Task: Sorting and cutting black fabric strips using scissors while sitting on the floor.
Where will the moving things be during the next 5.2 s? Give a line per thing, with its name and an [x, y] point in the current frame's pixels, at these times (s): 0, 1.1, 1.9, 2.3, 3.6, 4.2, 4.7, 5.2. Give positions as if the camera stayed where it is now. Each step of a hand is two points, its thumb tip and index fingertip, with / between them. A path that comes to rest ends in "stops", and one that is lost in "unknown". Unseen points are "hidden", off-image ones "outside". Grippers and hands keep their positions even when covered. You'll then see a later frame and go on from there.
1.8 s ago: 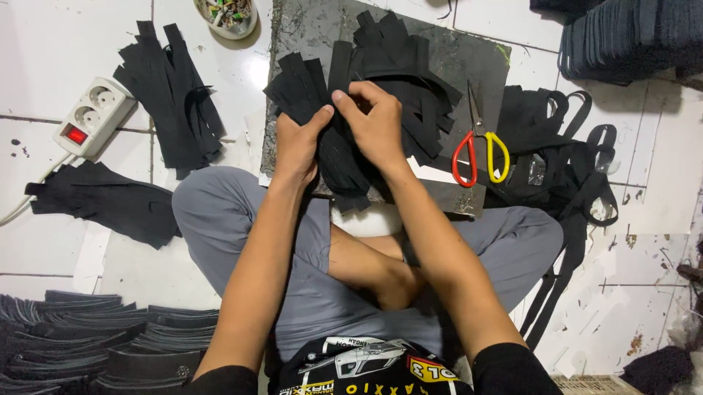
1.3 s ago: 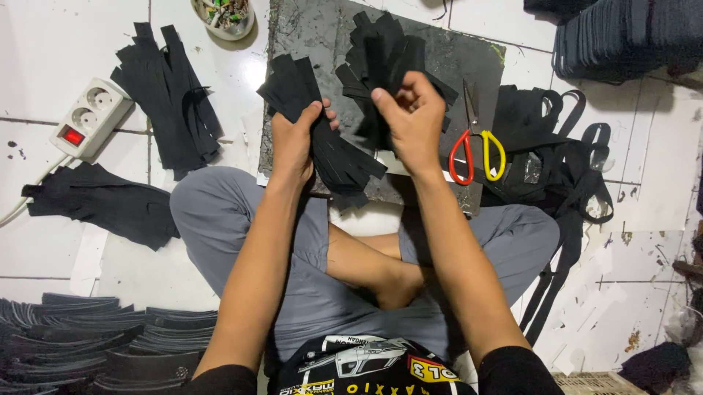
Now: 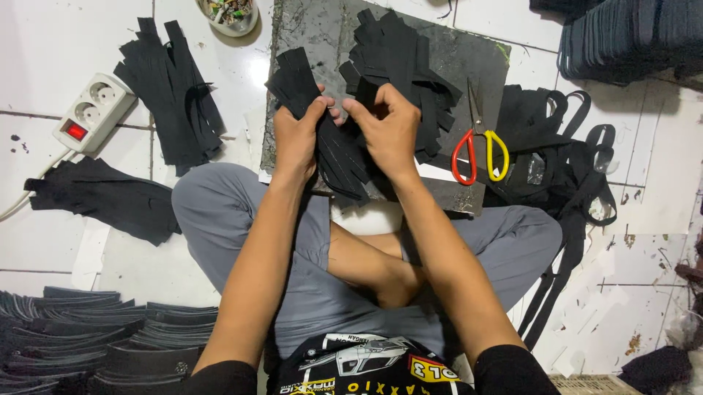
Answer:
small bundle of black fabric strips: [322, 129] [324, 126] [322, 129] [323, 130] [333, 146] [341, 141] [333, 135] [336, 136]
left hand: [323, 99]/[322, 89] [319, 102]/[317, 98] [318, 100]/[317, 99] [322, 96]/[320, 95] [343, 109]/[336, 111] [352, 113]/[344, 110] [335, 105]/[329, 94] [337, 104]/[331, 91]
right hand: [346, 103]/[369, 115] [338, 105]/[339, 92] [346, 100]/[348, 112] [401, 83]/[401, 85] [355, 117]/[356, 112] [355, 112]/[361, 110] [371, 110]/[380, 108] [378, 111]/[386, 100]

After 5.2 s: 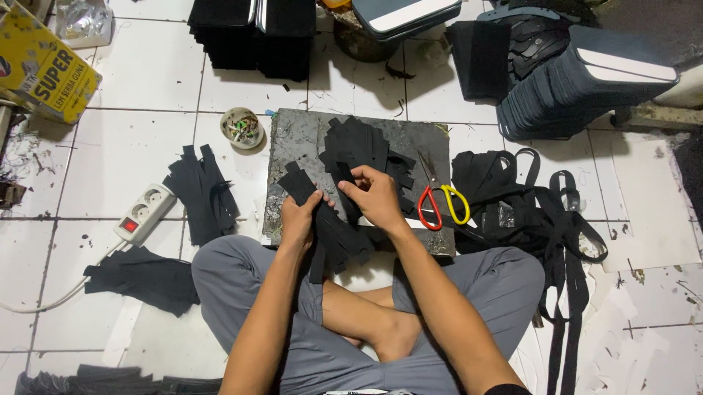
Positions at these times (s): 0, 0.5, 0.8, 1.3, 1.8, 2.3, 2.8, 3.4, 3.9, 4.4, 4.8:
right hand: [343, 187]/[348, 180] [353, 179]/[353, 167] [364, 170]/[364, 155] [323, 201]/[329, 195] [332, 186]/[338, 185] [324, 191]/[334, 188] [349, 171]/[349, 167] [326, 191]/[332, 185] [344, 176]/[350, 174] [366, 159]/[381, 134] [321, 195]/[322, 184]

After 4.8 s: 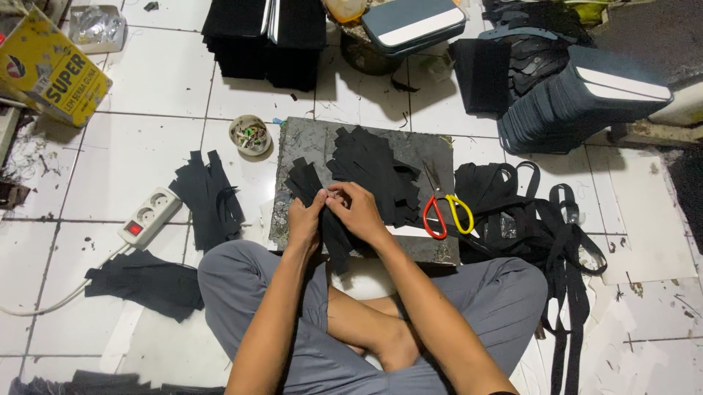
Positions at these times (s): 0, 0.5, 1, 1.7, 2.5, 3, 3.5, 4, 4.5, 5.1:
right hand: [328, 202]/[329, 191] [332, 198]/[335, 192] [355, 182]/[358, 177] [339, 187]/[339, 190] [359, 182]/[361, 173] [338, 194]/[336, 191] [348, 188]/[347, 189] [350, 186]/[351, 191] [384, 160]/[393, 146] [341, 190]/[342, 188]

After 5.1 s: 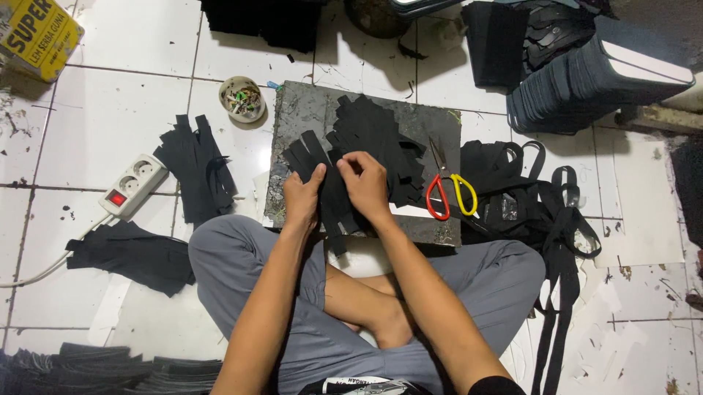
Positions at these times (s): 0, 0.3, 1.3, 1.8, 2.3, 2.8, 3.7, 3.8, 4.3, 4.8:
small bundle of black fabric strips: [327, 188] [331, 189] [281, 189] stops
large pile of black fabric strips: [375, 140] [375, 140] [370, 139] [373, 146] [398, 132] [309, 151] [80, 230] [57, 219] [46, 184] [85, 176]
left hand: [322, 166]/[318, 166] [330, 171]/[325, 174] [361, 173]/[340, 146] [359, 152]/[355, 138] [344, 157]/[349, 144] [299, 149]/[291, 126] [87, 228]/[65, 218] [68, 223]/[52, 212] [34, 185]/[29, 178] [82, 193]/[71, 183]
right hand: [341, 164]/[342, 162] [338, 162]/[341, 157] [368, 154]/[390, 129] [368, 157]/[387, 128] [391, 141]/[398, 120] [305, 155]/[312, 143] [95, 227]/[96, 211] [73, 223]/[77, 206] [40, 186]/[49, 167] [94, 151]/[115, 140]

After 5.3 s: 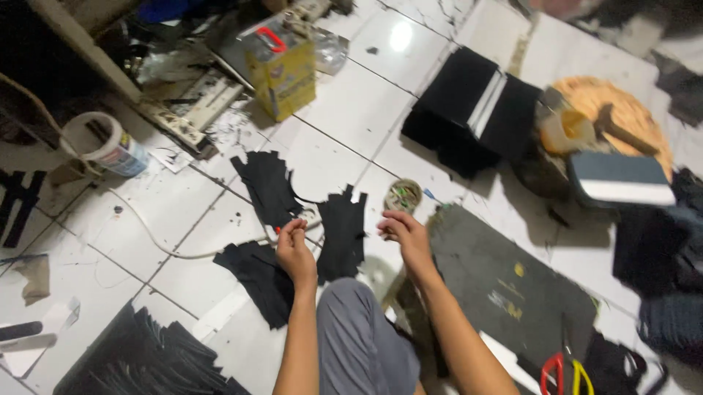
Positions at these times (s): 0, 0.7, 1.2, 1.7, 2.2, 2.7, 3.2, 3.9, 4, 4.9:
small bundle of black fabric strips: [432, 264] [432, 264] [448, 277] [496, 277] [519, 280] [526, 281] [533, 279] [567, 302] stops
red and yellow scissors: [567, 368] [567, 368] [567, 368] [567, 368] [567, 368] [567, 368] [567, 368] [605, 387] [600, 387] outside
long black fabric ribbon: [615, 368] [615, 368] [615, 368] [615, 368] [615, 368] [615, 368] [615, 368] [615, 368] [615, 368] outside
left hand: [302, 232]/[301, 221] [433, 305]/[428, 285] [436, 289]/[436, 275] [478, 286]/[500, 268] [497, 284]/[502, 253] [478, 279]/[484, 247] [483, 280]/[506, 253] [502, 314]/[523, 306] [511, 354]/[529, 347] [483, 340]/[489, 336]
right hand: [388, 221]/[384, 213] [469, 343]/[479, 322] [452, 312]/[466, 289] [499, 285]/[504, 276] [508, 295]/[528, 277] [523, 307]/[547, 288] [521, 308]/[525, 286] [558, 369]/[558, 359] [567, 394]/[573, 380] outside

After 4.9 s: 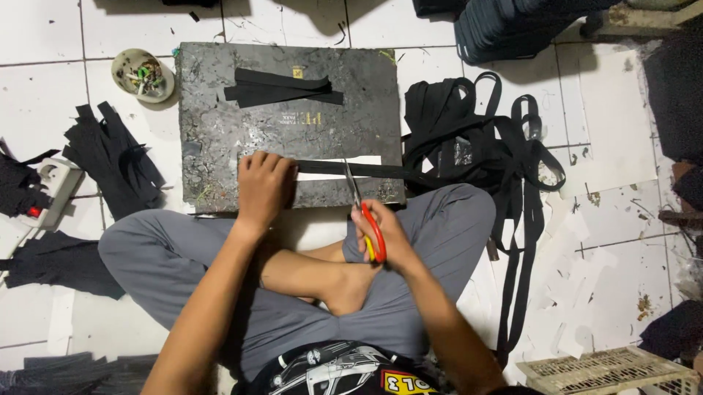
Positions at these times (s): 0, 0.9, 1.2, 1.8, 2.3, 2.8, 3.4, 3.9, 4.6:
red and yellow scissors: [364, 215] [382, 217] [387, 221] [385, 215] [384, 211] [384, 211] [384, 211] [384, 209] [368, 205]
long black fabric ribbon: [475, 148] [470, 144] [470, 146] [470, 148] [463, 142] stops
left hand: [293, 169]/[294, 163] [363, 197]/[361, 164] [362, 196]/[361, 165] [362, 195]/[363, 166] [360, 193]/[363, 167] [359, 194]/[363, 166] [360, 194]/[362, 166] [359, 194]/[362, 165] [336, 165]/[332, 134]
right hand: [356, 213]/[354, 208] [373, 219]/[371, 218] [377, 220]/[375, 222] [374, 213]/[372, 214] [372, 213]/[372, 213] [373, 212]/[372, 212] [374, 213]/[373, 211] [375, 211]/[373, 211] [360, 213]/[359, 206]

